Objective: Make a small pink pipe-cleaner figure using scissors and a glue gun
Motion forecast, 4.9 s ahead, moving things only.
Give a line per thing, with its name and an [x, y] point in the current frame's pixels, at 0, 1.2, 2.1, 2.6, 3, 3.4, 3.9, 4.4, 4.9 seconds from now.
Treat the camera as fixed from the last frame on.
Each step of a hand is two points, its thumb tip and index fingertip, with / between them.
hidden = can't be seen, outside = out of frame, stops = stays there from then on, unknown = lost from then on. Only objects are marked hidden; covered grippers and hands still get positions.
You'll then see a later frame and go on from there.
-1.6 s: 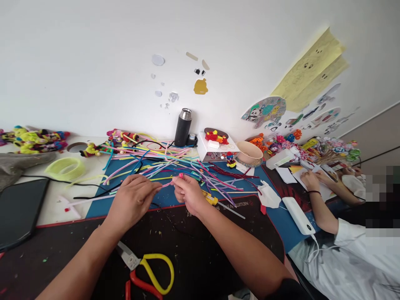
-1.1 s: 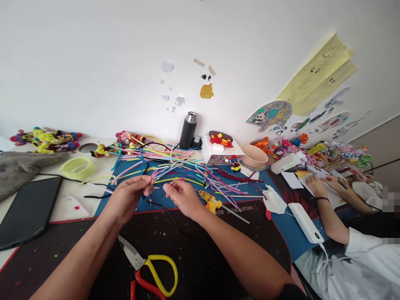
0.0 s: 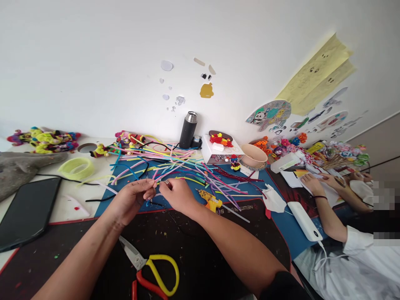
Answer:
pink lighter: [169, 184] [171, 182] [171, 186] [171, 186] [172, 187] [170, 187] [172, 185] [176, 184] [181, 175]
left hand: [157, 180]/[150, 190] [158, 182]/[156, 190] [160, 181]/[157, 189] [161, 185]/[162, 185] [162, 184]/[162, 187] [161, 184]/[162, 187] [165, 185]/[163, 190] [163, 181]/[156, 192] [167, 183]/[158, 195]
right hand: [159, 183]/[169, 193] [163, 182]/[171, 191] [161, 187]/[172, 195] [162, 188]/[172, 195] [163, 187]/[173, 195] [161, 189]/[171, 197] [163, 187]/[174, 195] [164, 184]/[174, 194] [173, 173]/[172, 181]

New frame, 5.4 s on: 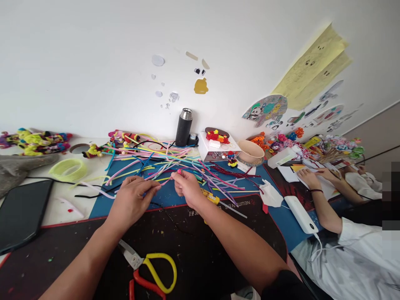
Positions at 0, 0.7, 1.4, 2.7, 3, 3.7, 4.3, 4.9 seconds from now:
pink lighter: [179, 172] [177, 177] [164, 186] [173, 182] [171, 182] [175, 182] stops
left hand: [159, 185]/[160, 188] [153, 179]/[147, 192] [156, 182]/[151, 192] [156, 183]/[149, 194] [157, 182]/[151, 193] [155, 184]/[158, 187] stops
right hand: [170, 171]/[172, 178] [153, 183]/[166, 193] [156, 187]/[167, 194] [164, 182]/[174, 191] [163, 182]/[173, 191] [165, 181]/[177, 190] [166, 184]/[176, 192] [167, 184]/[176, 192]

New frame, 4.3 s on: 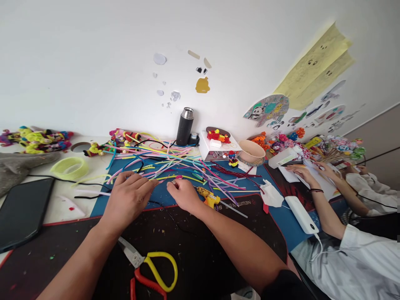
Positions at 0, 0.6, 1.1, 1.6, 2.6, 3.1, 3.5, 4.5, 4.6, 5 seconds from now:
pink lighter: [176, 182] [176, 181] [176, 181] [179, 179] [181, 177] [183, 175] [177, 176] [183, 175] [182, 176] [176, 179]
left hand: [154, 184]/[160, 186] [156, 186]/[160, 186] [155, 186]/[160, 186] [158, 181]/[156, 185] [160, 186]/[162, 187] [160, 180]/[154, 192] [162, 182]/[156, 191] [160, 184]/[157, 191] stops
right hand: [167, 183]/[177, 192] [167, 183]/[177, 191] [167, 183]/[177, 191] [168, 178]/[172, 187] [168, 177]/[177, 183] [173, 174]/[173, 179] [164, 176]/[172, 182] [175, 173]/[175, 178] [172, 174]/[174, 179] [161, 181]/[173, 186]

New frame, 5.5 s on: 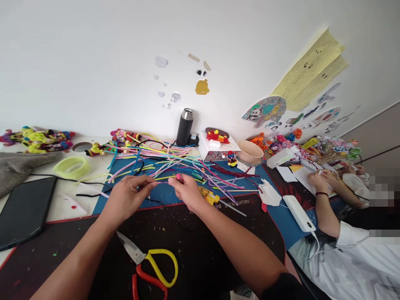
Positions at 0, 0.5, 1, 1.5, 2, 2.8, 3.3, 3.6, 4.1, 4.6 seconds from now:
pink lighter: [179, 178] [183, 178] [177, 181] [179, 184] [188, 180] [181, 181] [179, 186] [178, 188] [182, 184] [178, 188]
left hand: [158, 183]/[155, 188] [161, 182]/[151, 193] [159, 184]/[152, 194] [159, 187]/[154, 195] [157, 185]/[150, 195] [161, 188]/[163, 190] [162, 188]/[163, 190] [161, 188]/[162, 190] [161, 188]/[159, 192] [166, 190]/[161, 195]
right hand: [166, 178]/[177, 184] [171, 178]/[173, 180] [163, 184]/[165, 187] [165, 187]/[166, 190] [178, 181]/[182, 184] [171, 183]/[172, 182] [170, 188]/[170, 191] [171, 191]/[169, 193] [177, 188]/[173, 189] [170, 190]/[170, 194]

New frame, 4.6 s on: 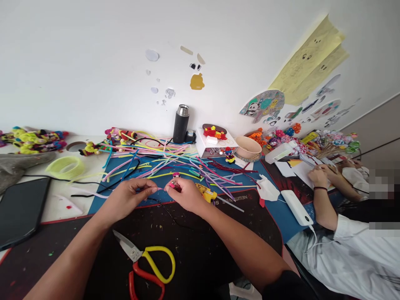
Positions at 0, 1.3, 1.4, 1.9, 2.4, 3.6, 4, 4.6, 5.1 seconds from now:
scissors with red and yellow handles: [141, 260] [141, 260] [141, 260] [141, 260] [141, 260] [140, 265] [163, 233] [176, 214] [169, 207]
pink lighter: [175, 186] [176, 183] [176, 183] [173, 188] [136, 212] [145, 210] stops
pale pink pipe cleaner: [102, 196] [100, 196] [101, 196] [89, 196] [87, 198] [90, 198] [86, 197] [94, 195] [100, 194]
left hand: [161, 188]/[157, 193] [159, 187]/[154, 193] [160, 187]/[156, 192] [146, 174]/[142, 181] [144, 172]/[141, 178] [148, 174]/[145, 181] [143, 170]/[139, 177] [147, 174]/[146, 179] [153, 182]/[153, 185]
right hand: [166, 188]/[166, 191] [166, 184]/[166, 187] [167, 184]/[167, 187] [163, 190]/[163, 190] [130, 219]/[135, 210] [141, 293]/[140, 266] [172, 243]/[163, 236] [182, 212]/[158, 217] [162, 201]/[155, 209]

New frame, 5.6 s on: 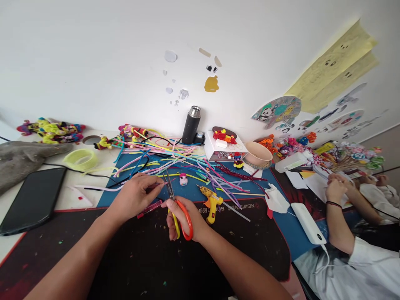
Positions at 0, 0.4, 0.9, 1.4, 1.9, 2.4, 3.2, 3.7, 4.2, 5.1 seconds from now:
scissors with red and yellow handles: [175, 207] [175, 207] [175, 210] [174, 210] [173, 209] [138, 251] [122, 265] [134, 261] stops
pale pink pipe cleaner: [111, 190] [113, 190] [116, 190] [118, 189] [106, 189] [94, 190] [119, 193] stops
left hand: [165, 185]/[165, 188] [165, 186]/[165, 189] [166, 187]/[165, 191] [165, 188]/[163, 192] [155, 176]/[154, 178] [156, 177]/[152, 178] [177, 176]/[173, 179] [168, 179]/[168, 181] [177, 175]/[175, 178] [172, 176]/[171, 175]
right hand: [166, 198]/[160, 206] [167, 198]/[160, 206] [163, 203]/[163, 211] [164, 211]/[164, 211] [160, 206]/[161, 212] [134, 272]/[141, 249] [116, 280]/[125, 265] [160, 242]/[157, 243] [183, 181]/[176, 186] [205, 222]/[206, 210]

